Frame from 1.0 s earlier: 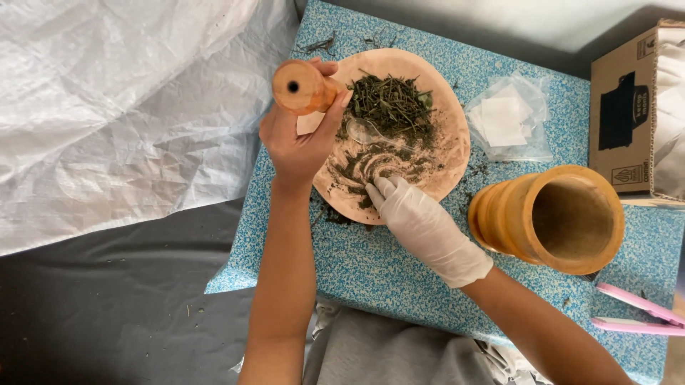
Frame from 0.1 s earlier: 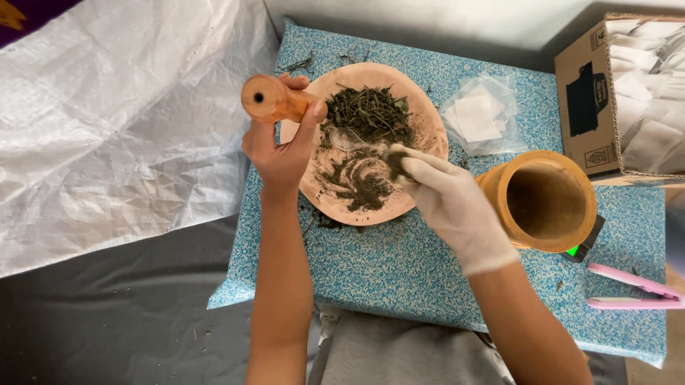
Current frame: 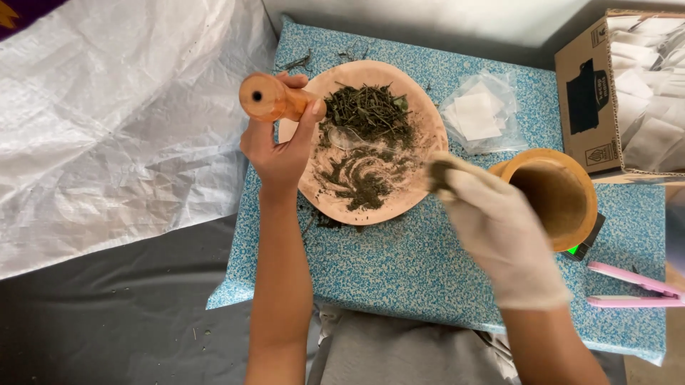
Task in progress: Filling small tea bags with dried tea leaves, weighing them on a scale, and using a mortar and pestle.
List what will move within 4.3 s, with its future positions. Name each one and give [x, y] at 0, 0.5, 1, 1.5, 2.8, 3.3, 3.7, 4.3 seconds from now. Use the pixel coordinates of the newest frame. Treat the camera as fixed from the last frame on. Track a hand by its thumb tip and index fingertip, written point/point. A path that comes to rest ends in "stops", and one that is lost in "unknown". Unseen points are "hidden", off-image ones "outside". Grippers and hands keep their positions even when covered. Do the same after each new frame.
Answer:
wooden pestle: [276, 99] [274, 97] [286, 102] [291, 97] [298, 100] [303, 104] [298, 105] [293, 105]
clear plastic spoon: [359, 143] [359, 143] [359, 143] [359, 143] [359, 143] [359, 143] [360, 142] [378, 159]
pinch of ground tea leaves: hidden hidden hidden [357, 186] [593, 174] hidden hidden hidden
left hand: [316, 101]/[292, 84] [314, 102]/[293, 86] [322, 103]/[296, 83] [326, 103]/[301, 83] [333, 105]/[318, 88] [338, 105]/[323, 96] [337, 103]/[316, 92] [330, 103]/[309, 93]
right hand: [455, 178]/[437, 155] [554, 205]/[550, 175] [373, 197]/[366, 170] [365, 191]/[353, 170] [603, 184]/[593, 166] [497, 187]/[520, 198] [378, 150]/[383, 144] [394, 174]/[403, 172]

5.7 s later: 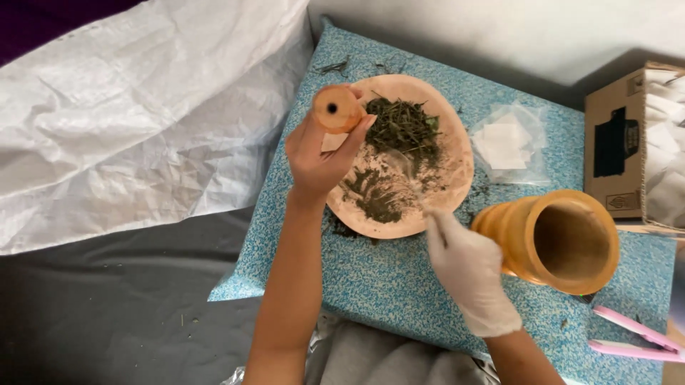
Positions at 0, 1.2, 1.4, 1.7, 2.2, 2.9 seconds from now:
wooden pestle: [340, 110] [332, 112] [330, 112] [331, 111] [325, 108] [320, 113]
clear plastic spoon: [415, 190] [417, 196] [409, 202] [404, 225] [408, 187] [401, 217]
right hand: [440, 220]/[431, 217] [426, 235]/[429, 213] [432, 245]/[431, 220] [432, 254]/[427, 233] [429, 221]/[426, 205] [420, 241]/[416, 220]

